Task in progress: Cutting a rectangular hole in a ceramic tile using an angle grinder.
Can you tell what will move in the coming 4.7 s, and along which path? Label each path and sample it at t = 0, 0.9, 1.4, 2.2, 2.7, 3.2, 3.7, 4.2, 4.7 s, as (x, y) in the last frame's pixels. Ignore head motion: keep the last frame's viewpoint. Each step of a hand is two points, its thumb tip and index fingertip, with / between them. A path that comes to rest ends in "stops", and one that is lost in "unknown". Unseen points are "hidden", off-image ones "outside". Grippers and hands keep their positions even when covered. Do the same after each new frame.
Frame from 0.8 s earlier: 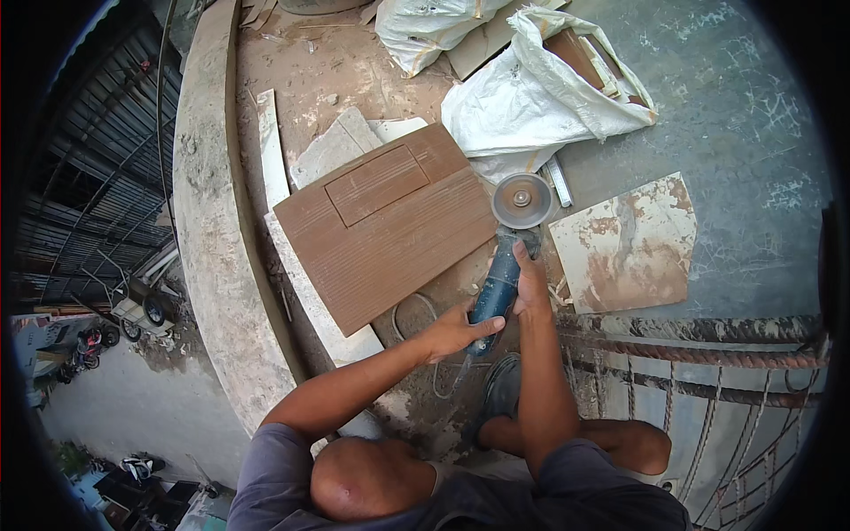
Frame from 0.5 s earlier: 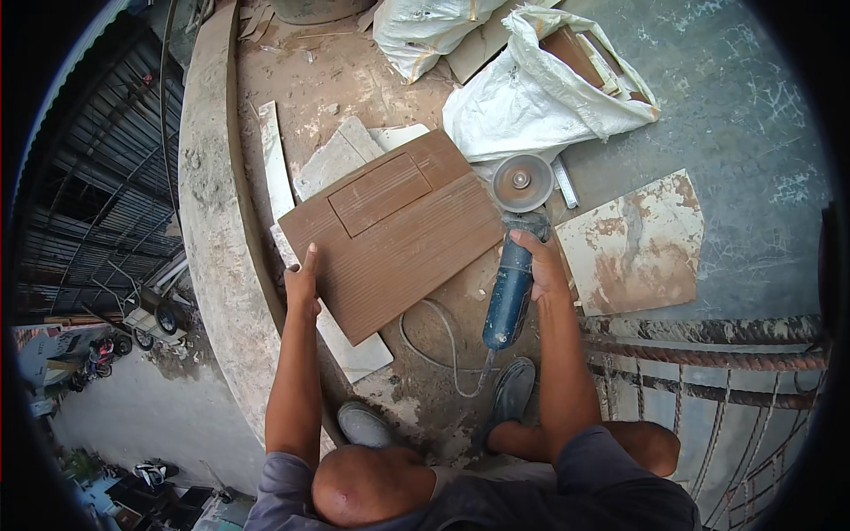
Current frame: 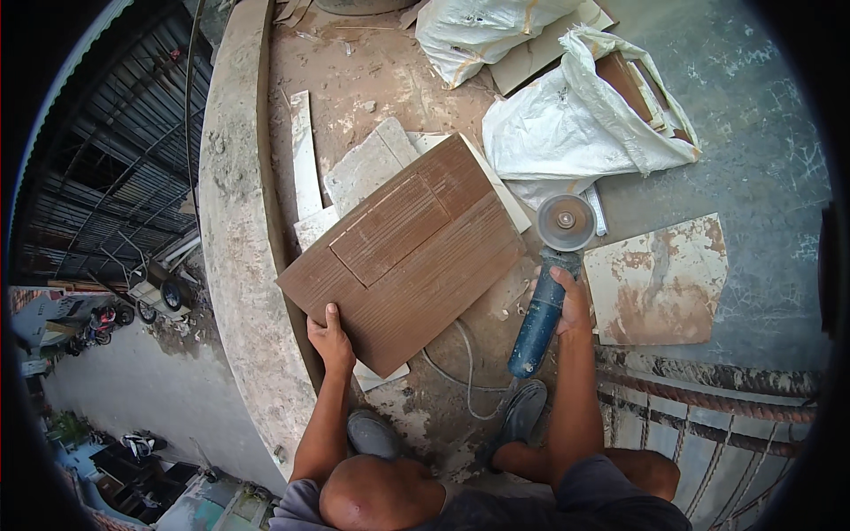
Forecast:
ceramic tile with brown back and rectangular cut: (404, 252) (417, 276) (402, 282) (405, 264) (403, 261) (403, 243) stops
blue angle grinder: (550, 284) (545, 267) (520, 258) (540, 283) (556, 296) (526, 296) (515, 296) stops
left hand: (331, 302)/(325, 298) (329, 276)/(325, 276) (320, 283)/(317, 286) (332, 229)/(311, 225) (342, 298)/(340, 295) (340, 229)/(341, 232) (366, 266)/(363, 261) (366, 266)/(363, 262) unknown
right hand: (556, 269)/(541, 270) (537, 252)/(550, 226) (499, 244)/(517, 204) (518, 278)/(533, 240) (539, 292)/(548, 249) (501, 295)/(514, 247) (492, 294)/(508, 245) stops

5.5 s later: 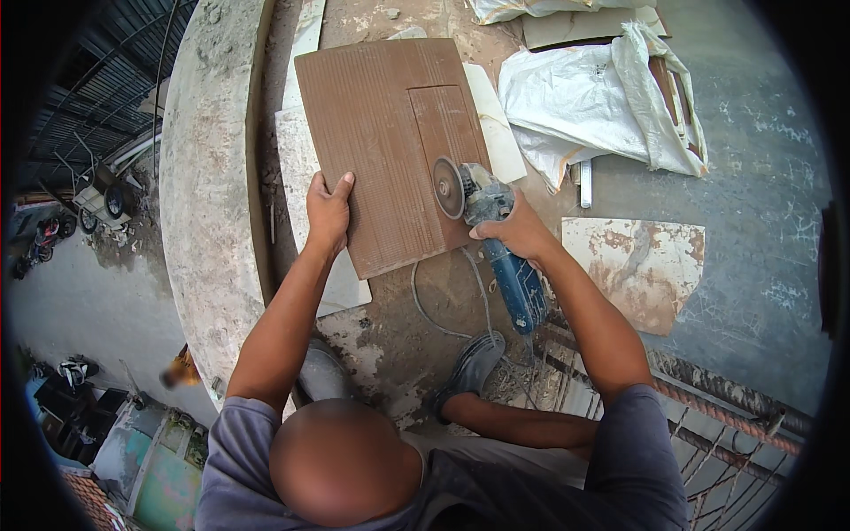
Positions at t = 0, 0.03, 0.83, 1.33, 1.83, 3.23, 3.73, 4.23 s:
blue angle grinder: (499, 240) (499, 240) (496, 233) (492, 230) (506, 240) (551, 237) (523, 241) (521, 238)
left hand: (350, 173)/(345, 169) (350, 173)/(345, 169) (351, 174)/(345, 168) (350, 174)/(345, 169) (350, 174)/(345, 168) (544, 292)/(521, 260) (408, 275)/(433, 213) (396, 241)/(417, 206)
right hand: (475, 232)/(499, 195) (475, 232)/(499, 196) (471, 225)/(496, 187) (469, 221)/(502, 182) (482, 229)/(504, 188) (544, 214)/(529, 225) (502, 240)/(504, 242) (502, 237)/(517, 242)

